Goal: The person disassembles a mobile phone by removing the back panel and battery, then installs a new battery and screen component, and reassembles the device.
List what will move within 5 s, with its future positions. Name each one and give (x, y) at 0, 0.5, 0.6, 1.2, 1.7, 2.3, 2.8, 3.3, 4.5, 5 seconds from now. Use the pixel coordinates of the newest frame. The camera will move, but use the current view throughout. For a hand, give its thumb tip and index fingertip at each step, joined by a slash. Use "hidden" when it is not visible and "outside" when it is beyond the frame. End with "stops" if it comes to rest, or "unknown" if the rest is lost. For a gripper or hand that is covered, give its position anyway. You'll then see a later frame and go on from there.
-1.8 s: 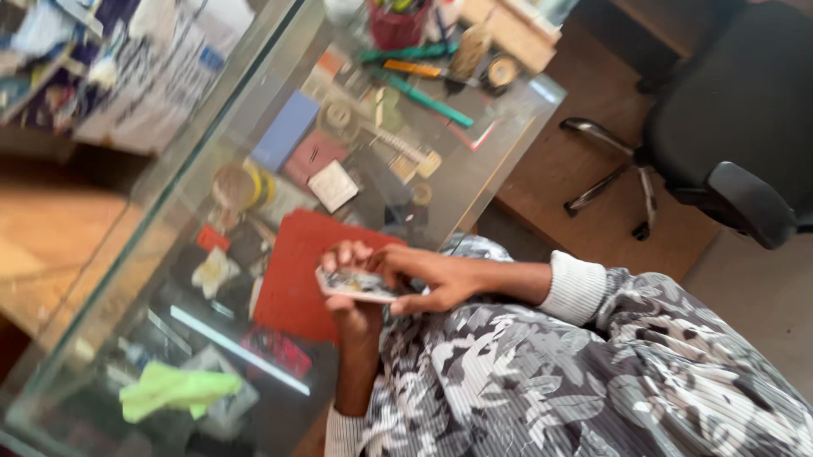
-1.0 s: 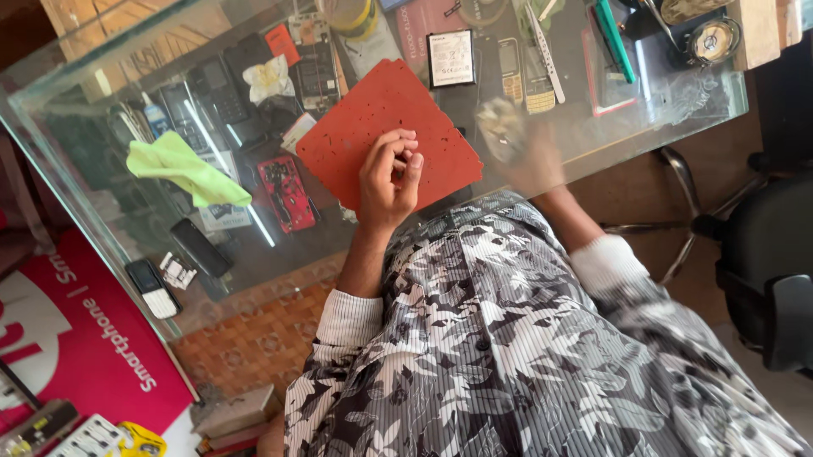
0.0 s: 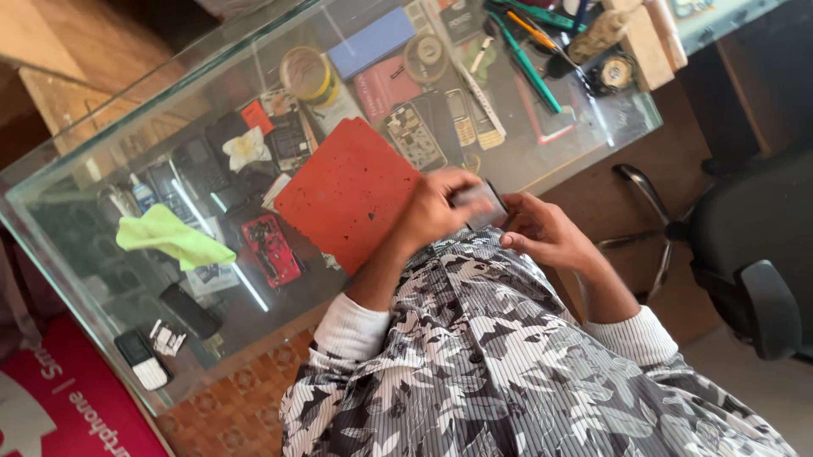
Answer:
small white battery with black edge: (480, 206) (522, 201) (493, 180) (440, 136) stops
opened black smartphone: hidden hidden hidden hidden hidden outside (724, 103) (591, 100) (378, 130) (369, 136)
white and yellow smartphone battery: hidden hidden hidden hidden hidden outside (725, 116) (608, 116) (392, 139) (381, 148)
yellow Meetoo pouch: hidden hidden hidden hidden hidden outside (694, 118) (558, 120) (352, 150) (336, 145)
pink rubber band: hidden hidden hidden hidden hidden hidden hidden hidden (400, 148) (436, 158)
left hand: (488, 205)/(481, 187) (418, 185)/(414, 181) (418, 183)/(415, 181) (394, 172)/(394, 169) (373, 163)/(370, 172) (358, 179)/(356, 190) (359, 175)/(357, 184) (392, 178)/(407, 171) (399, 153)/(380, 125) (369, 148)/(367, 130)
right hand: (504, 240)/(501, 223) (533, 207)/(529, 203) (501, 184)/(504, 176) (541, 186)/(537, 179) (706, 123)/(696, 113) (702, 20)/outside (695, 132)/(744, 117) (595, 169)/(629, 102) (412, 157)/(425, 146) (453, 163)/(449, 163)

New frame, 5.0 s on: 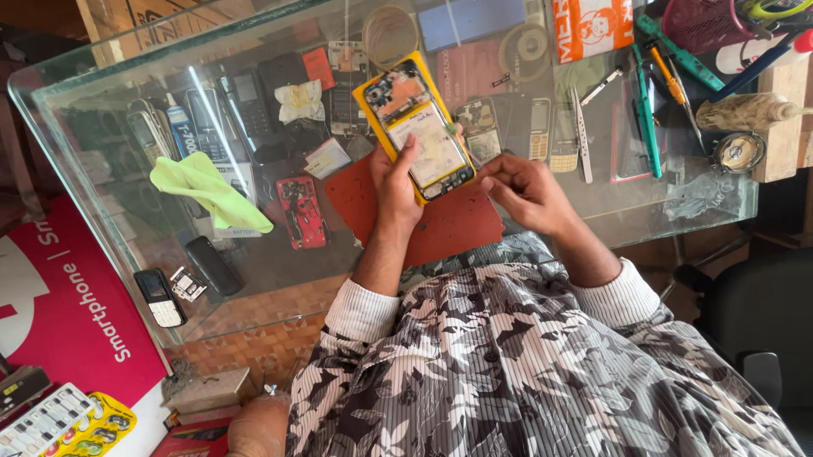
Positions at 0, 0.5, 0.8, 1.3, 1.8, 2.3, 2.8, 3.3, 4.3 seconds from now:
opened black smartphone: (418, 131) (461, 185) (456, 171) (493, 145) (490, 129) (510, 133) (508, 140) (527, 134) (526, 137)
white and yellow smartphone battery: (426, 146) (459, 202) (458, 186) (495, 162) (490, 153) (514, 150) (508, 157) (527, 152) (525, 152)
yellow Meetoo pouch: (385, 129) (436, 178) (422, 160) (424, 157) (425, 166) (437, 171) (437, 172) (428, 150) (411, 149)
pink rubber band: (475, 173) (543, 121) hidden hidden hidden hidden hidden hidden hidden
left hand: (414, 142)/(419, 124) (449, 184)/(458, 168) (425, 167)/(438, 157) (412, 158)/(406, 137) (427, 166)/(397, 137) (436, 174)/(403, 153) (440, 174)/(399, 147) (454, 159)/(386, 111) (432, 137)/(365, 97)
right hand: (490, 183)/(486, 181) (547, 134)/(545, 121) (482, 190)/(491, 162) (507, 158)/(508, 146) (506, 154)/(508, 133) (529, 148)/(529, 126) (526, 157)/(527, 135) (543, 153)/(546, 132) (540, 154)/(542, 133)

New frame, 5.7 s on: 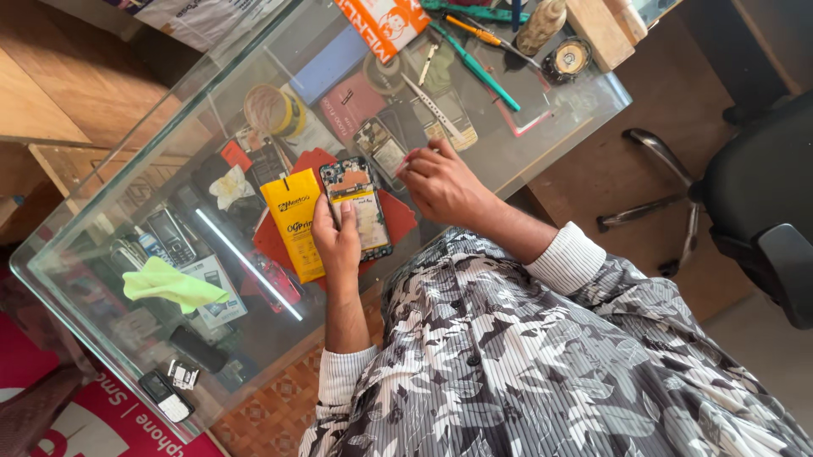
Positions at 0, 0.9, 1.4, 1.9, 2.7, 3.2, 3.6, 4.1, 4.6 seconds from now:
opened black smartphone: (356, 209) (380, 184) (378, 214) (384, 212) (428, 204) (429, 181) (416, 190) (422, 172) (418, 182)
white and yellow smartphone battery: (362, 222) (373, 215) (374, 239) (376, 238) (408, 229) (405, 203) (406, 206) (429, 184) (430, 185)
orange and white Mercury pouch: hidden hidden hidden hidden (810, 12) outside outside outside hidden
left hand: (348, 200)/(346, 189) (343, 210)/(336, 199) (343, 243)/(337, 231) (345, 234)/(339, 221) (378, 211)/(372, 198) (420, 197)/(369, 176) (428, 202)/(376, 180) (415, 171)/(391, 152) (425, 167)/(403, 150)
right hand: (409, 186)/(399, 172) outside outside outside (786, 68)/(784, 65) outside outside (451, 168)/(445, 148) (441, 156)/(440, 141)

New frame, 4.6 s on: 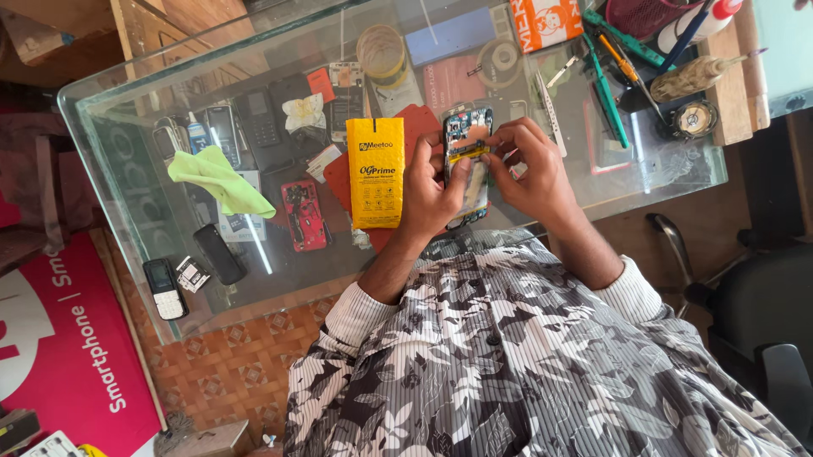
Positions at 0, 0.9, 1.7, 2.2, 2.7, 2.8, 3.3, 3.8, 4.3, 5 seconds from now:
opened black smartphone: (466, 165) (424, 159) (388, 175) (383, 179) (359, 189) (359, 189) (359, 189) (359, 189) (446, 148) (471, 132)
white and yellow smartphone battery: (467, 179) (446, 171) (489, 144) stops
yellow Meetoo pouch: (376, 173) (376, 173) (376, 173) (376, 173) (324, 161) (329, 158) (303, 222) (270, 278) (671, 251) (607, 97)
orange and white Mercury pouch: (546, 22) (546, 22) (546, 22) (549, 7) outside stops
left hand: (468, 161)/(454, 136) (418, 141)/(415, 133) (434, 157)/(386, 130) (446, 173)/(393, 134) (369, 159)/(301, 136) (373, 165)/(307, 141) (411, 196)/(338, 182) (431, 282)/(346, 233) (453, 180)/(428, 149) (493, 157)/(436, 121)
right hand: (488, 157)/(493, 141) (471, 159)/(479, 156) (530, 97)/(535, 81) unknown

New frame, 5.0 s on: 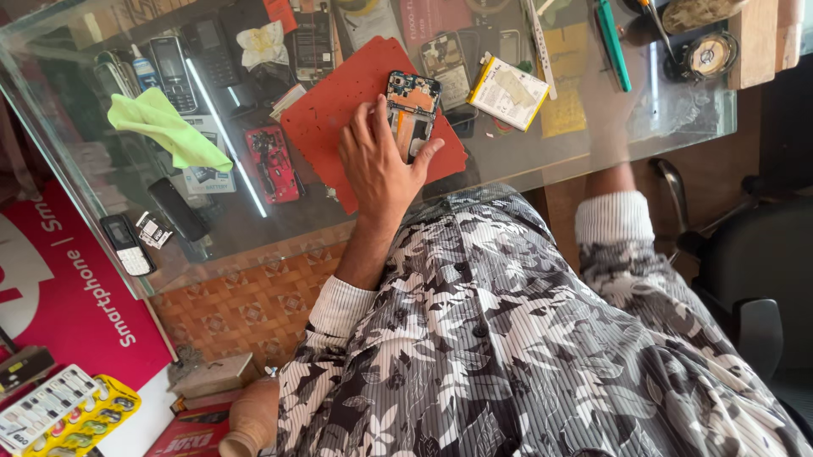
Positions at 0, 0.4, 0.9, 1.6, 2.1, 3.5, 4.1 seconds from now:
opened black smartphone: (408, 122) (404, 120) (401, 140) (397, 110) (404, 107) (442, 135) (349, 100)
white and yellow smartphone battery: (509, 93) (509, 93) (519, 81) (464, 122) (431, 117) (449, 149) (359, 110)
silver tweezers: (540, 51) (540, 51) (540, 51) (540, 51) (540, 51) (540, 51) (541, 14)
left hand: (443, 139)/(377, 97) (431, 128)/(381, 84) (430, 128)/(386, 89) (410, 128)/(372, 71) (418, 125)/(374, 71) (435, 154)/(419, 100) (393, 102)/(308, 51)
right hand: (593, 64)/(616, 47) (528, 216)/(527, 202) (517, 107)/(544, 47) (479, 133)/(482, 88) (446, 135)/(457, 101) (468, 111)/(476, 98) (557, 45)/(569, 33)

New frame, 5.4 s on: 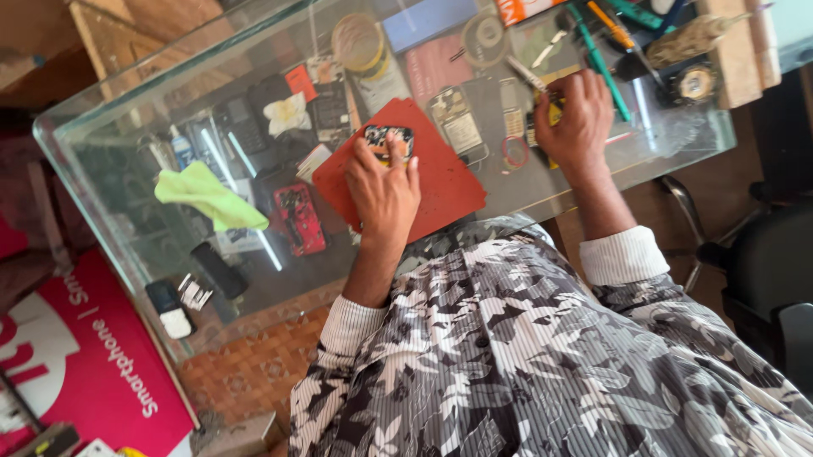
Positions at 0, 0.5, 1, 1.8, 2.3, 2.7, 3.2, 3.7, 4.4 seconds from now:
opened black smartphone: (387, 159) (393, 162) (394, 166) (405, 190) (399, 202) stops
orange and white Mercury pouch: (527, 8) (527, 8) (527, 8) outside (439, 161) (480, 156) (487, 170) (500, 159) (475, 139)
silver tweezers: (531, 77) (538, 92) (541, 98) (547, 107) (547, 107) (547, 107) (547, 107) (547, 107) hidden
green-backed replacement screen: hidden hidden hidden hidden hidden hidden hidden (653, 137) (571, 152)
left hand: (413, 159)/(388, 134) (420, 165)/(394, 141) (421, 172)/(397, 148) (441, 175)/(410, 158) (460, 209)/(443, 107) (495, 171)/(500, 109) (521, 193)/(528, 128) (520, 186)/(513, 101) (507, 183)/(527, 177)
right hand: (545, 95)/(555, 91) (547, 106)/(557, 103) (544, 73)/(563, 48) (504, 8)/outside (473, 159)/(468, 142) (519, 178)/(524, 162) (524, 192)/(516, 176) (745, 145)/(746, 130) (641, 124)/(556, 85)

